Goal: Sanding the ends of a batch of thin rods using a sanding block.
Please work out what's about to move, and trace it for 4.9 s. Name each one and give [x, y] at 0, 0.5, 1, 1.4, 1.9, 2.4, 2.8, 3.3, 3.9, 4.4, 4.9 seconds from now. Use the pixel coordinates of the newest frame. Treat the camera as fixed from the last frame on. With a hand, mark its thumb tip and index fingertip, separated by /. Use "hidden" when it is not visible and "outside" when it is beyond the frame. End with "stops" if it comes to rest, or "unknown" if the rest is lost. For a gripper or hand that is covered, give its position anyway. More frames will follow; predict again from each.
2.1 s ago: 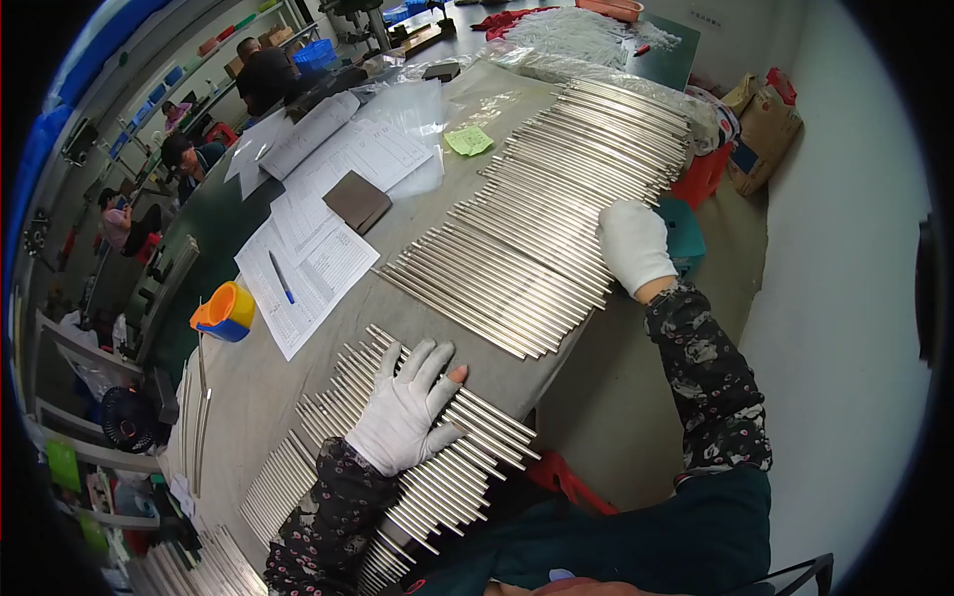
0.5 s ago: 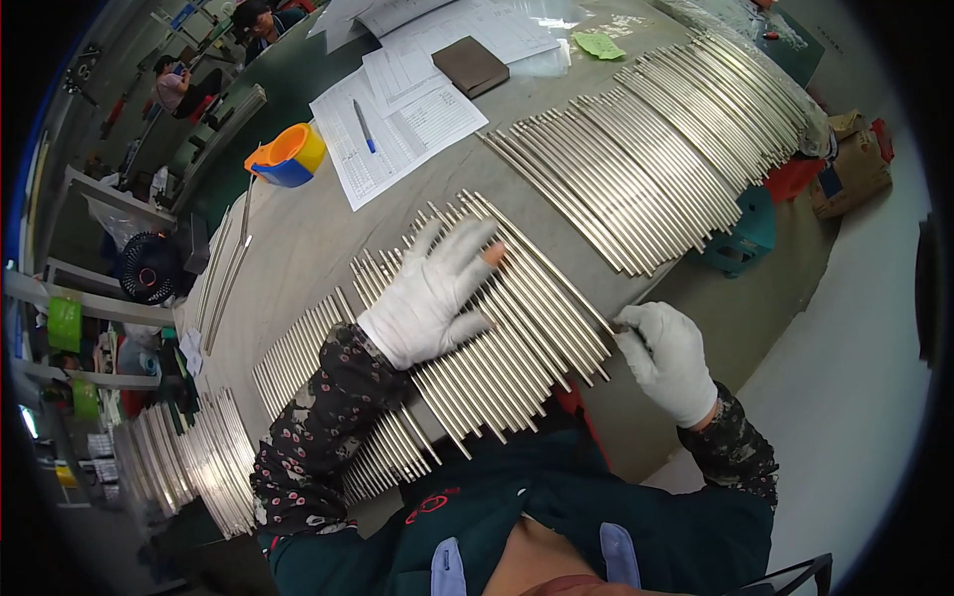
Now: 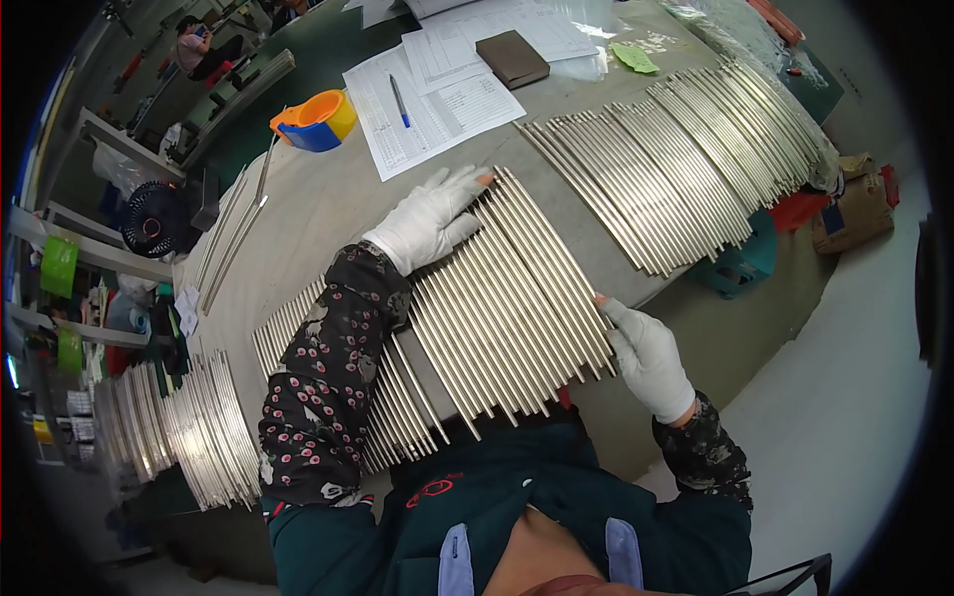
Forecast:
batch of thin metal rods: [507, 298] [513, 301] [482, 300] [482, 303] [475, 304] [483, 310] [492, 306] [506, 295] [522, 290] [510, 293] [520, 285]
left hand: [477, 222]/[485, 176] [501, 218]/[503, 174] [479, 392]/[494, 308] [453, 374]/[462, 288] [400, 278]/[393, 222] [399, 275]/[392, 222] [402, 275]/[398, 222] [516, 299]/[534, 242] [550, 275]/[567, 223] [525, 287]/[549, 234] [551, 276]/[565, 224]
right hand: [611, 334]/[599, 297] [613, 335]/[605, 298] [545, 370]/[542, 285] [537, 410]/[524, 315] [537, 414]/[525, 318] [522, 448]/[548, 407] [488, 453]/[481, 439] [548, 405]/[549, 396] [582, 387]/[581, 383] [557, 407]/[560, 403] [561, 403]/[564, 397]

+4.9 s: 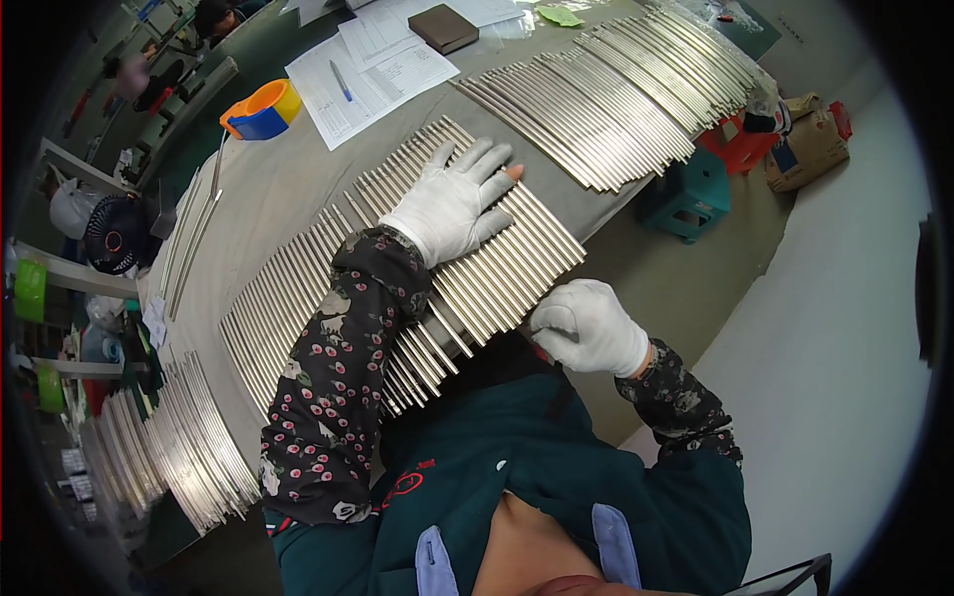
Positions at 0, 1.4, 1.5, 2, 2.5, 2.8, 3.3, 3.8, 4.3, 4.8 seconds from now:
brown sanding block: [443, 28] [449, 26] [463, 10] [602, 161] [614, 219] [605, 263] [592, 269] [556, 243] [615, 325] [602, 289]
left hand: [506, 216]/[512, 167] [522, 239]/[524, 186] [522, 234]/[528, 178] [508, 210]/[509, 157] [506, 181]/[489, 135] [503, 187]/[485, 138] [506, 190]/[488, 138] unknown
right hand: [539, 337]/[540, 331] [453, 49]/[465, 12] [470, 35]/outside [594, 193]/[620, 135] [605, 256]/[619, 193] [598, 306]/[606, 239] [586, 313]/[590, 250] [560, 294]/[565, 234] [613, 361]/[615, 311] [596, 331]/[603, 273]

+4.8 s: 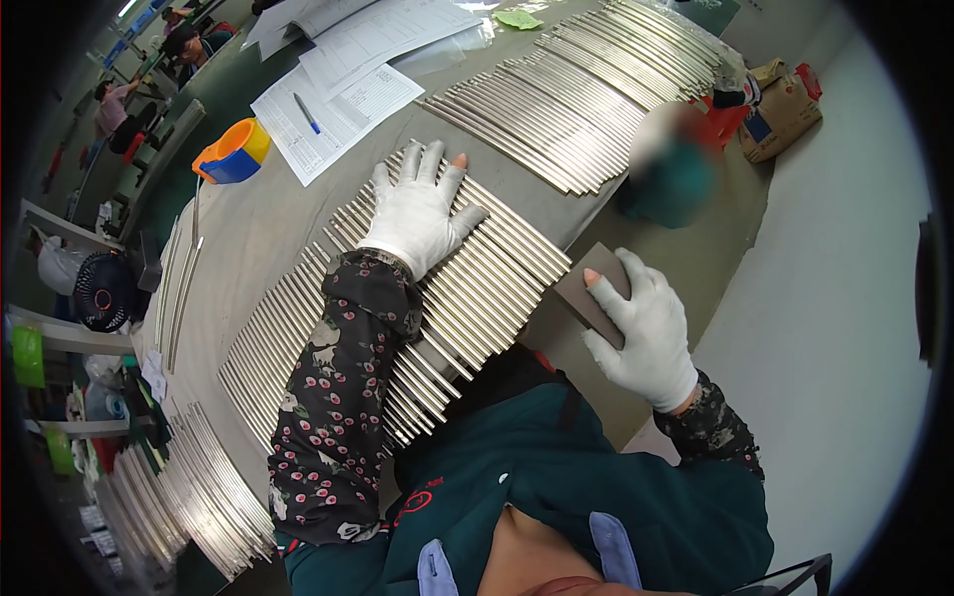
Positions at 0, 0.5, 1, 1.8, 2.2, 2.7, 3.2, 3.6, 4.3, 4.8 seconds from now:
brown sanding block: [593, 294] [535, 306] [625, 263] [562, 354] [534, 388] [552, 366] [561, 319] [624, 286] [645, 216] [565, 111]
batch of thin metal rods: [459, 256] [458, 255] [459, 252] [450, 258] [440, 271] [432, 272] [432, 269] [428, 253] [429, 257] [431, 262]
left hand: [480, 212]/[453, 160] [484, 204]/[457, 157] [486, 204]/[460, 157] [389, 326]/[369, 249] [423, 299]/[403, 227] [428, 297]/[412, 227] [422, 299]/[404, 231] [533, 308]/[524, 233] [540, 345]/[542, 248] [426, 386]/[396, 298]
right hand: [592, 336]/[592, 278] [544, 355]/[525, 298] [618, 298]/[626, 244] [562, 391]/[556, 334] [542, 422]/[526, 367] [547, 407]/[542, 350] [564, 350]/[562, 293] [618, 318]/[625, 259] [639, 246]/[646, 182] [562, 144]/[574, 88]

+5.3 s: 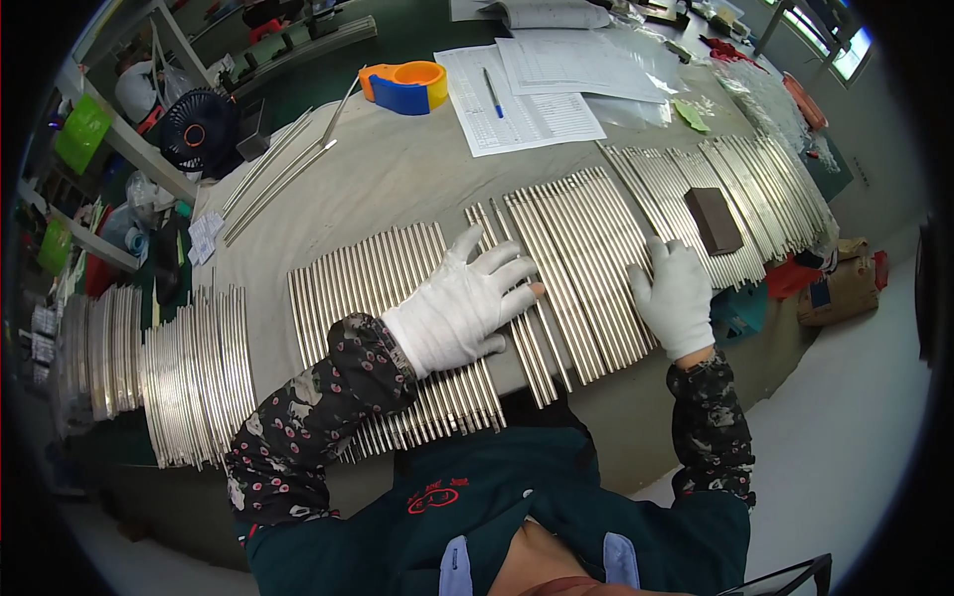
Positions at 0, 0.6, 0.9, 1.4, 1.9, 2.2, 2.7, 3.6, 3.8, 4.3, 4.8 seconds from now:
batch of thin metal rods: [578, 283] [557, 303] [563, 309] [627, 352] [593, 222] [555, 251] [533, 299] [558, 289] [560, 290] [577, 295] [568, 303]
left hand: [499, 348]/[529, 293] [545, 377]/[640, 319] [548, 376]/[602, 325] [647, 379]/[675, 364] [636, 233]/[629, 136] [576, 166]/[552, 145] [564, 331]/[580, 277] [587, 347]/[614, 278] [600, 315]/[613, 242] unknown
right hand: [635, 268]/[657, 250] [593, 347]/[607, 331] [602, 365]/[582, 369] [751, 408]/[665, 396] [539, 307]/[557, 245] [553, 339]/[554, 293] [567, 346]/[600, 315] [628, 317]/[630, 270] [625, 325]/[631, 276] [618, 384]/[640, 288] [638, 378]/[663, 330]

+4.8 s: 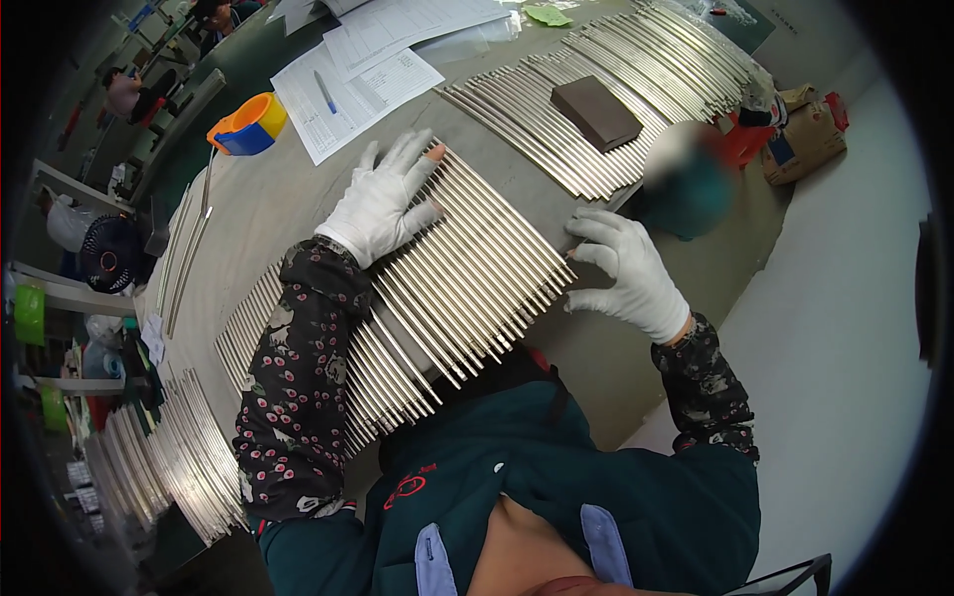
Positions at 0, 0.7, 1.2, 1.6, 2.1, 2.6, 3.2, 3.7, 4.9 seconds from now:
brown sanding block: [596, 113] [596, 113] [590, 99] [590, 94] [521, 226] [496, 327] [565, 292] [573, 292] [619, 265]
batch of thin metal rods: [465, 261] [455, 258] [452, 252] [461, 247] [451, 255] [453, 253] [424, 270] [422, 268] hidden
left hand: [444, 212]/[441, 150] [465, 248]/[472, 184] [351, 228]/[330, 176] [367, 222]/[358, 176] [386, 250]/[373, 188] [424, 261]/[408, 198] [485, 430]/[452, 351] [487, 385]/[444, 323] unknown
right hand: [571, 310]/[573, 253] [577, 284]/[594, 249] [578, 117]/[612, 68] [581, 113]/[601, 75] [530, 258]/[525, 196] [515, 372]/[480, 328] [577, 318]/[566, 260] [579, 322]/[574, 260] [620, 295]/[629, 235]

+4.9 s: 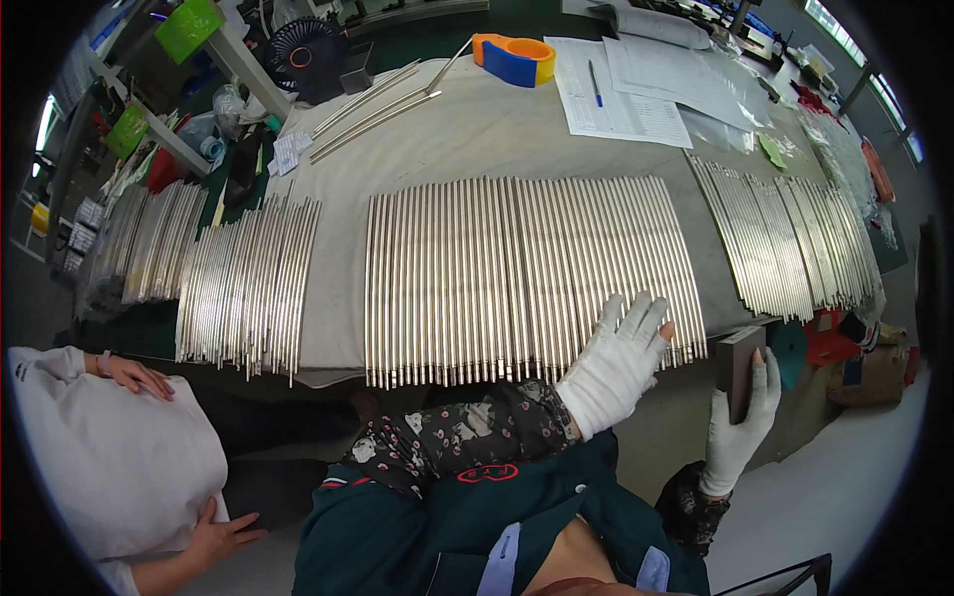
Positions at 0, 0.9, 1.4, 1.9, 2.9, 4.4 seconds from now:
brown sanding block: [739, 370] [720, 398] [728, 377] [750, 365] [758, 365] [719, 373]
batch of thin metal rods: hidden [647, 290] [597, 267] [614, 254] [616, 282] [615, 278]
right hand: [720, 394]/[760, 352] [700, 414]/[740, 386] [709, 401]/[746, 366] [728, 379]/[766, 346] [730, 387]/[763, 352] [713, 401]/[745, 362]

